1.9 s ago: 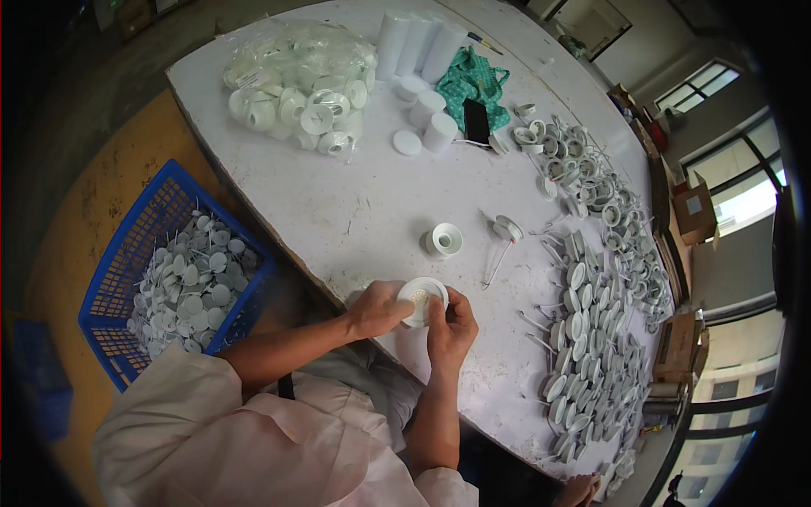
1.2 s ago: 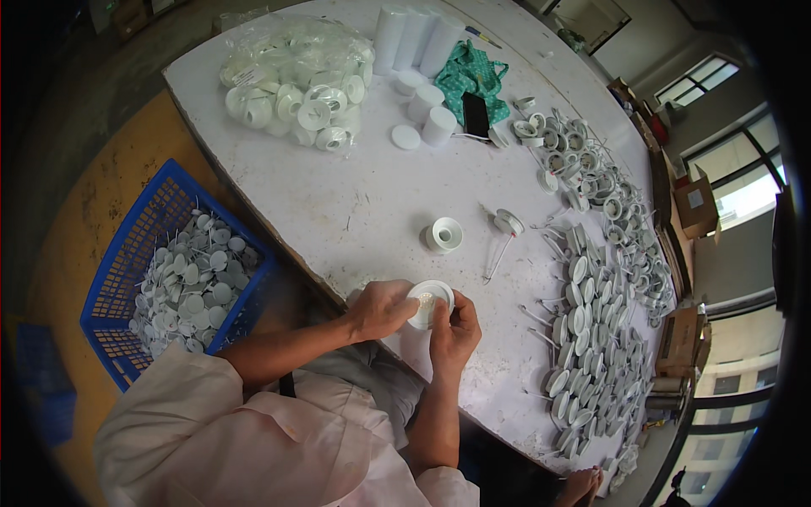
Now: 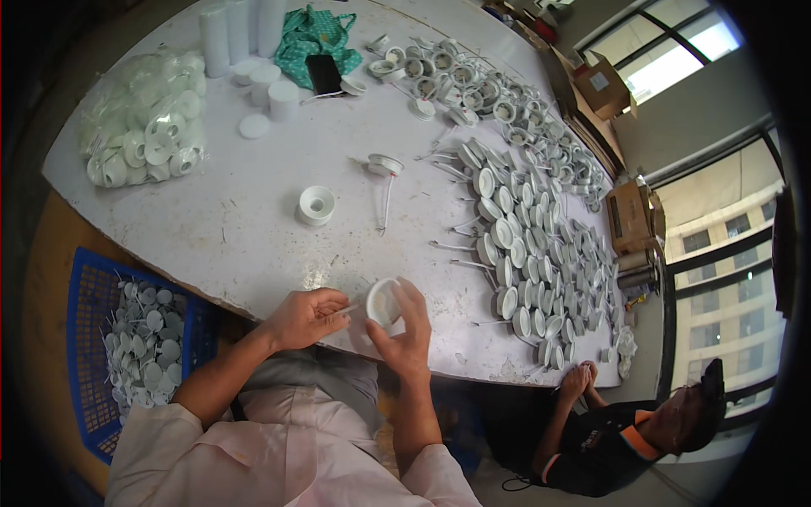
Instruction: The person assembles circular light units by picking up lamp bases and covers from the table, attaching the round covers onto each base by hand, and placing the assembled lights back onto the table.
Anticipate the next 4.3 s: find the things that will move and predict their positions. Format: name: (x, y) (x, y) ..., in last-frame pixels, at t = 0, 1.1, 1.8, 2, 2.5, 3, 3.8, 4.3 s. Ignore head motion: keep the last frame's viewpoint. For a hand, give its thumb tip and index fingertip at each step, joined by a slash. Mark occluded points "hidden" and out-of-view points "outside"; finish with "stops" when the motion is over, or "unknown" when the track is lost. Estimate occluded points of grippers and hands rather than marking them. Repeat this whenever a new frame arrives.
white round lamp base with wire: (385, 302) (533, 352) stops
white round reflector cover: (388, 302) (534, 353) stops
white round lamp base with wire: (384, 165) (384, 165) (384, 165) (386, 166) (371, 228) (372, 251) (371, 277) (340, 267)
left hand: (345, 319)/(347, 302) (347, 330)/(354, 318) (348, 327)/(353, 317) (338, 319)/(343, 311) (371, 252)/(377, 258) (371, 270)/(382, 260) (366, 304)/(370, 272) (342, 294)/(345, 264)
right hand: (369, 322)/(395, 285) (526, 347)/(537, 358) (421, 266)/(430, 257) (387, 225)/(400, 221) (391, 287)/(390, 293) (369, 332)/(365, 327) (381, 281)/(391, 270) (393, 261)/(397, 252)

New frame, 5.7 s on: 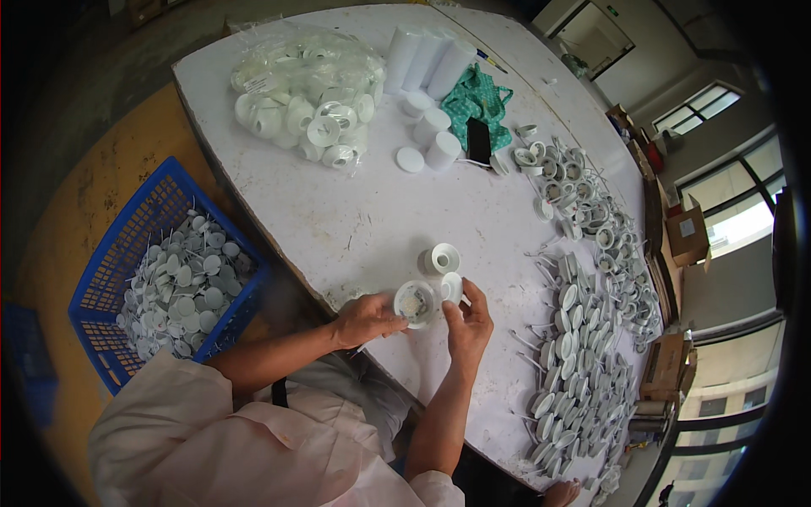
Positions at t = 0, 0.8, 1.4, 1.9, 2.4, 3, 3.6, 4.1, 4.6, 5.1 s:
white round lamp base with wire: (416, 303) (421, 323) (422, 331) (432, 335) (450, 366) (525, 446) stops
white round reflector cover: (451, 289) (421, 323) (422, 331) (432, 335) (450, 367) (526, 447) stops
left hand: (404, 323)/(414, 304) (404, 330)/(411, 322) (405, 335)/(412, 326) (412, 347)/(420, 337) (426, 373)/(433, 361) (429, 380)/(441, 369) (433, 373)/(440, 365) (412, 315)/(420, 307) (417, 314)/(422, 306) (417, 308)/(421, 303)
right hand: (445, 301)/(464, 284) (430, 326)/(438, 311) (430, 329)/(435, 321) (422, 357)/(457, 326) (424, 378)/(460, 359) (516, 443)/(525, 454) (524, 441)/(532, 445) (492, 327)/(511, 314) (497, 361)/(525, 343) (516, 367)/(542, 346)

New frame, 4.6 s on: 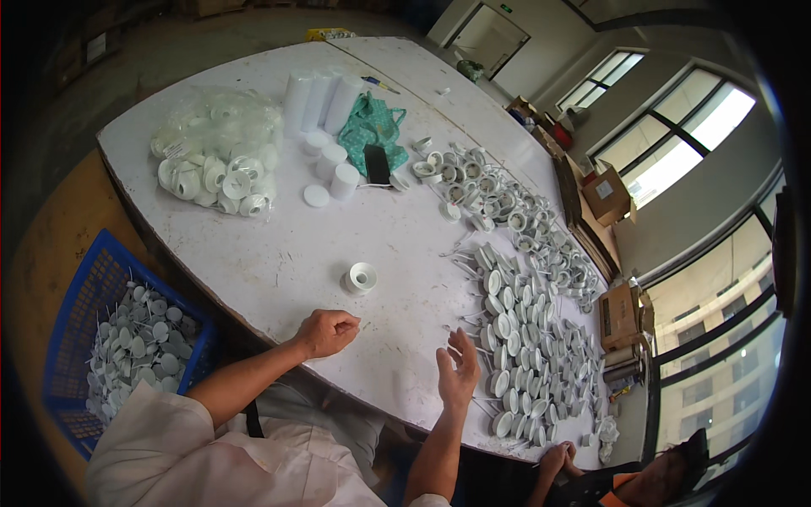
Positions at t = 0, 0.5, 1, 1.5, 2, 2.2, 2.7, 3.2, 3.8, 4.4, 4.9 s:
white round lamp base with wire: (399, 181) (399, 181) (399, 181) (399, 187) (388, 222) (381, 243) (355, 328) (362, 338) (344, 326) (336, 322) (338, 321)
left hand: (353, 331)/(355, 323) (351, 326)/(354, 321) (350, 332)/(351, 326) (353, 342)/(355, 332) (372, 323)/(365, 326) (333, 303)/(337, 301) (350, 334)/(360, 350) (355, 361)/(356, 347) (339, 349)/(341, 340) (330, 339)/(334, 329) (330, 338)/(335, 330)
right hand: (438, 353)/(459, 331) (456, 354)/(476, 329) (412, 247)/(424, 234) (400, 201)/(406, 193) (444, 241)/(445, 244) (457, 243)/(458, 239) (377, 350)/(373, 349) (370, 344)/(376, 329) (379, 326)/(387, 309) (357, 289)/(379, 264) (363, 286)/(380, 263)

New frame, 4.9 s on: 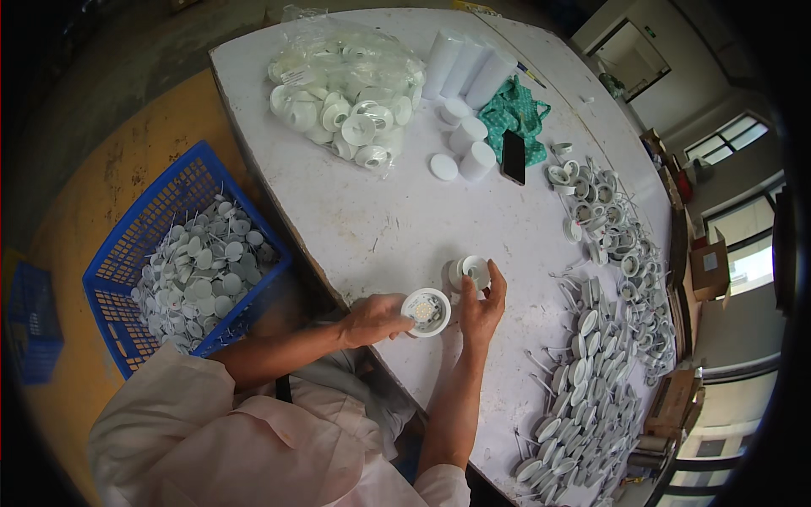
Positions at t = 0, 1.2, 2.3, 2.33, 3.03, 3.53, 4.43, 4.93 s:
white round lamp base with wire: (426, 312) (426, 317) (425, 327) (425, 327) (431, 337) (510, 394) (539, 406) (539, 407)
white round reflector cover: (475, 273) (426, 317) (425, 327) (425, 327) (432, 337) (512, 395) (540, 407) (540, 407)
left hand: (410, 324)/(417, 317) (412, 320)/(416, 322) (408, 327)/(414, 321) (408, 326)/(414, 320) (417, 339)/(420, 333) (428, 378)/(445, 350) (432, 366)/(440, 363) (434, 366)/(445, 363)
right hand: (463, 282)/(491, 264) (431, 331)/(452, 305) (431, 329)/(437, 317) (431, 329)/(437, 317) (415, 352)/(456, 320) (492, 400)/(525, 389) (531, 403)/(548, 416) (540, 333)/(552, 327)

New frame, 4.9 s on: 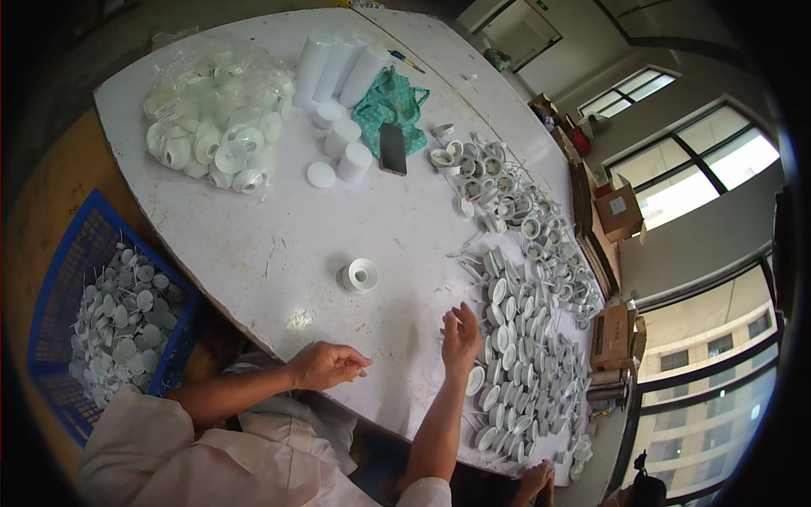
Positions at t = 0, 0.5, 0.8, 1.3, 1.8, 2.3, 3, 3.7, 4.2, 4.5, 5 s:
white round lamp base with wire: (495, 224) (496, 223) (471, 229) (426, 254) (396, 323) (393, 331) (317, 299) (319, 309) (323, 311) (329, 318) (341, 334)
white round reflector cover: (361, 274) (361, 274) (361, 274) (361, 274) (361, 274) (361, 274) (361, 274) (364, 275) (372, 282) (350, 319) (341, 332)
left hand: (356, 372)/(366, 365) (351, 381)/(359, 376) (353, 379)/(365, 372) (365, 358)/(372, 350) (402, 325)/(404, 330) (391, 353)/(401, 340) (324, 316)/(333, 303) (322, 328)/(329, 313) (326, 331)/(330, 310) (335, 333)/(341, 321) (337, 345)/(346, 329)
right hand: (452, 315)/(463, 305) (459, 234)/(468, 239) (435, 235)/(444, 242) (418, 300)/(422, 296) (377, 385)/(389, 375) (370, 396)/(361, 395) (326, 378)/(325, 383) (356, 286)/(386, 264) (370, 291)/(393, 271) (347, 332)/(371, 299) (351, 348)/(368, 313)

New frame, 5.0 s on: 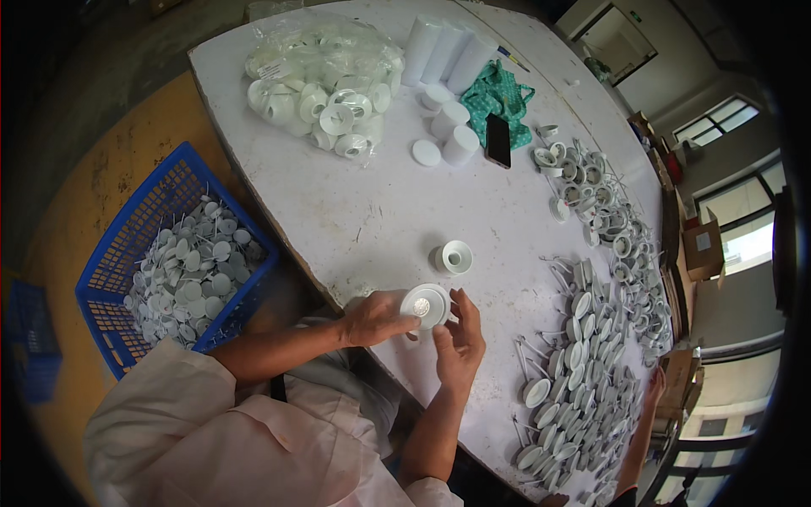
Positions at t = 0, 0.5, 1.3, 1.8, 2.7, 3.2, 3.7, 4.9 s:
white round lamp base with wire: (426, 308) (430, 324) (434, 328) (438, 330) (506, 419) (526, 434) (526, 436) hidden
white round reflector cover: (426, 307) (431, 324) (436, 328) (440, 330) (512, 418) (532, 433) (531, 434) hidden
left hand: (417, 321)/(428, 308) (413, 333)/(431, 319) (421, 336)/(430, 322) (425, 336)/(430, 330) (447, 387)/(459, 372) (439, 384)/(444, 379) (437, 382)/(442, 379) (391, 315)/(394, 309)
right hand: (430, 329)/(455, 295) (438, 322)/(447, 307) (445, 327)/(452, 316) (438, 343)/(466, 321) (487, 422)/(522, 418) (520, 434)/(532, 442) (521, 438)/(531, 446) (550, 231)/(566, 229)

